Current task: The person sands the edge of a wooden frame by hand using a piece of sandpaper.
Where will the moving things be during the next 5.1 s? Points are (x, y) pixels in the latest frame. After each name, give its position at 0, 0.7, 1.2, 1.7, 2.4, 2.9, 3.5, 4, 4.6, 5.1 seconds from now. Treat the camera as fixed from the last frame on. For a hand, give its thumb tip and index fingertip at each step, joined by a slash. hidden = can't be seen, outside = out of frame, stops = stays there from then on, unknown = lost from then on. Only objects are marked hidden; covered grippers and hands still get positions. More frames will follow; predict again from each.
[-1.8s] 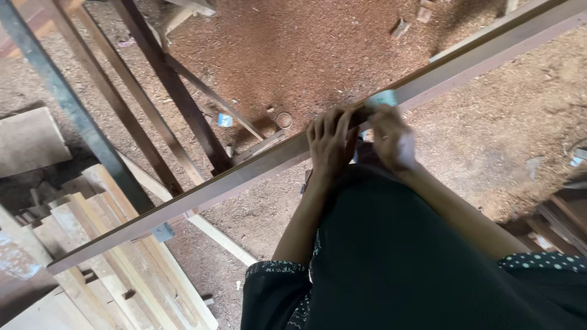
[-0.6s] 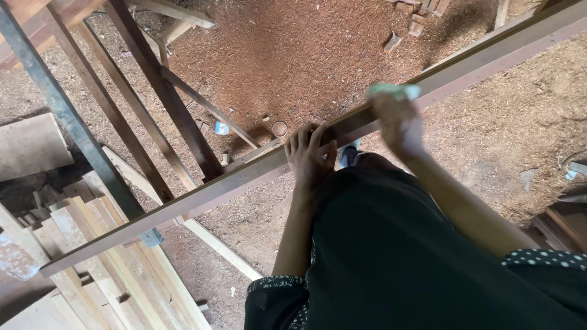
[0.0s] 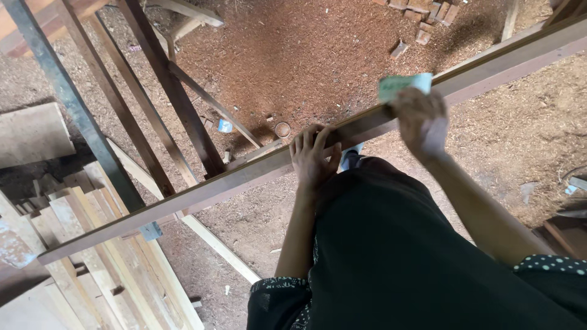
green sandpaper piece: (405, 88) (387, 97) (397, 93) (346, 109) (356, 103) (312, 126) (352, 110) (291, 139) (345, 112) (316, 126)
left hand: (338, 144)/(331, 128) (344, 139)/(337, 123) (344, 138)/(335, 124) (321, 137)/(319, 127) (299, 159)/(293, 151) (285, 165)/(277, 151) (268, 172)/(262, 158) (261, 174)/(254, 159) stops
right hand: (396, 102)/(394, 101) (383, 113)/(380, 109) (393, 103)/(386, 99) (343, 132)/(338, 125) (346, 128)/(348, 124) (312, 153)/(311, 150) (337, 122)/(340, 118) (291, 161)/(287, 157) (330, 126)/(330, 125) (308, 138)/(306, 140)

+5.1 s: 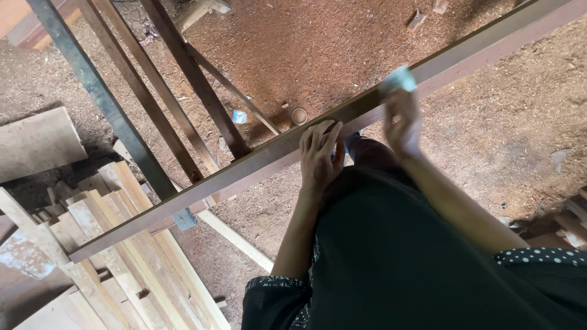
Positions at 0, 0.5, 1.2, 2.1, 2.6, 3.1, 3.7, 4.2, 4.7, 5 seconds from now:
green sandpaper piece: (397, 82) (370, 101) (386, 89) (340, 110) (314, 104) (284, 120) (344, 89) (315, 107) (309, 107) (309, 113)
left hand: (341, 141)/(339, 123) (338, 138)/(334, 121) (330, 132)/(325, 121) (295, 156)/(287, 148) (280, 160)/(271, 146) (274, 158)/(262, 139) (270, 158)/(258, 143) (275, 157)/(264, 142) (277, 154)/(268, 145) (286, 151)/(278, 143)
right hand: (387, 98)/(384, 100) (372, 117)/(367, 113) (383, 116)/(377, 112) (340, 136)/(335, 132) (313, 128)/(309, 113) (290, 142)/(290, 143) (337, 102)/(339, 102) (311, 124)/(308, 124) (315, 128)/(305, 123) (314, 138)/(304, 132)

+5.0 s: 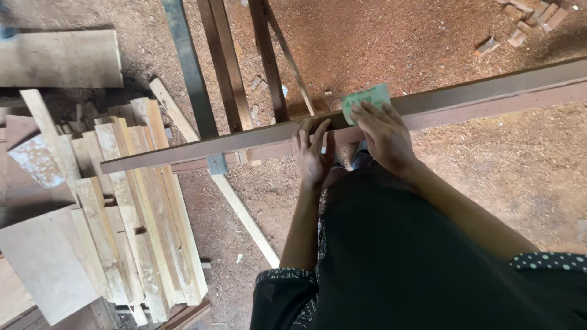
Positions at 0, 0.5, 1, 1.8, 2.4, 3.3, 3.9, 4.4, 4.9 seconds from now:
green sandpaper piece: (366, 102) (371, 85) (370, 86) (352, 91) (348, 94) (327, 103) (367, 94) (341, 105) (346, 103)
left hand: (331, 130)/(327, 120) (309, 128)/(307, 114) (293, 133)/(293, 114) (288, 130)/(288, 115) (292, 131)/(287, 118) (297, 131)/(295, 120) (288, 125)/(281, 118) (287, 125)/(282, 123) (268, 122)/(264, 119)
right hand: (362, 127)/(355, 118) (366, 105)/(359, 97) (360, 96)/(360, 83) (344, 106)/(344, 105) (340, 112)/(337, 112) (330, 123)/(325, 118) (351, 113)/(346, 106) (334, 129)/(327, 118) (337, 121)/(338, 114)

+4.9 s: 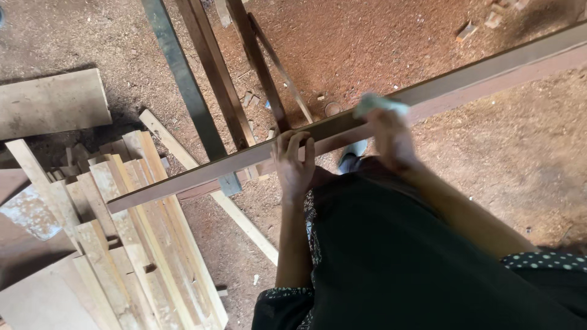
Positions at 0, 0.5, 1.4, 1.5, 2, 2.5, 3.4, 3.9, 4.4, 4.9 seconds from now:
green sandpaper piece: (380, 105) (401, 92) (378, 99) (359, 108) (345, 111) (391, 87) (370, 100) (388, 90) (365, 95) (357, 98)
left hand: (311, 139)/(306, 136) (299, 145)/(297, 140) (298, 146)/(295, 140) (300, 146)/(297, 140) (302, 147)/(300, 137) (311, 146)/(306, 131) (314, 134)/(313, 131) (309, 139)/(307, 131) (309, 140)/(307, 131) (315, 141)/(311, 128)
right hand: (374, 125)/(373, 118) (392, 105)/(390, 100) (373, 113)/(375, 109) (353, 120)/(344, 120) (344, 126)/(341, 126) (381, 110)/(377, 109) (372, 128)/(368, 122) (382, 106)/(376, 104) (359, 119)/(358, 115) (353, 121)/(349, 116)

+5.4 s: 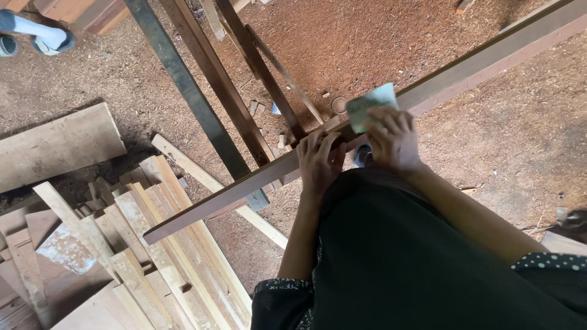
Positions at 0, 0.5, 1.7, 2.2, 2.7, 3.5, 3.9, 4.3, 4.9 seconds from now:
green sandpaper piece: (371, 105) (397, 88) (373, 112) (389, 101) (377, 105) (367, 113) (367, 115) (396, 95) (367, 115)
left hand: (343, 145)/(337, 135) (344, 144)/(338, 135) (344, 146)/(337, 138) (347, 145)/(339, 138) (346, 145)/(339, 137) (347, 145)/(340, 137) (347, 144)/(341, 136) (335, 143)/(325, 136) (329, 145)/(319, 135)
right hand: (369, 132)/(369, 129) (389, 110)/(390, 105) (374, 135)/(371, 133) (371, 130)/(381, 115) (361, 138)/(371, 119) (365, 136)/(365, 133) (368, 137)/(367, 134) (388, 112)/(390, 110) (371, 133)/(368, 131)

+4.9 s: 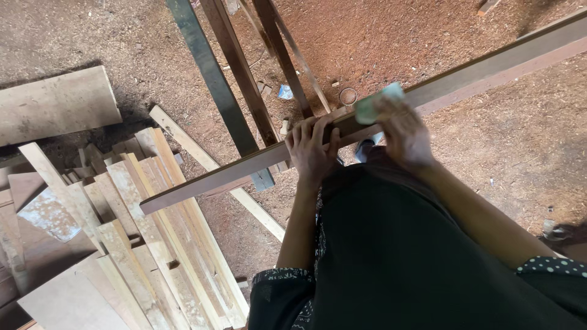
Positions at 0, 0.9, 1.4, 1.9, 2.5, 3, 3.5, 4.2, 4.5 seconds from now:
green sandpaper piece: (379, 103) (370, 101) (374, 103) (391, 91) (393, 90) (368, 101) (330, 110) (393, 86) (397, 80)
left hand: (337, 130)/(328, 119) (342, 131)/(330, 115) (347, 136)/(336, 118) (342, 134)/(331, 119) (337, 131)/(334, 120) (338, 129)/(335, 121) (299, 142)/(300, 136) (314, 145)/(310, 135) (308, 142)/(303, 135)
right hand: (381, 121)/(378, 120) (375, 119)/(369, 117) (382, 119)/(375, 112) (388, 111)/(381, 106) (387, 112)/(378, 107) (375, 118)/(362, 112) (337, 134)/(326, 126) (387, 94)/(380, 92) (382, 96)/(377, 88)

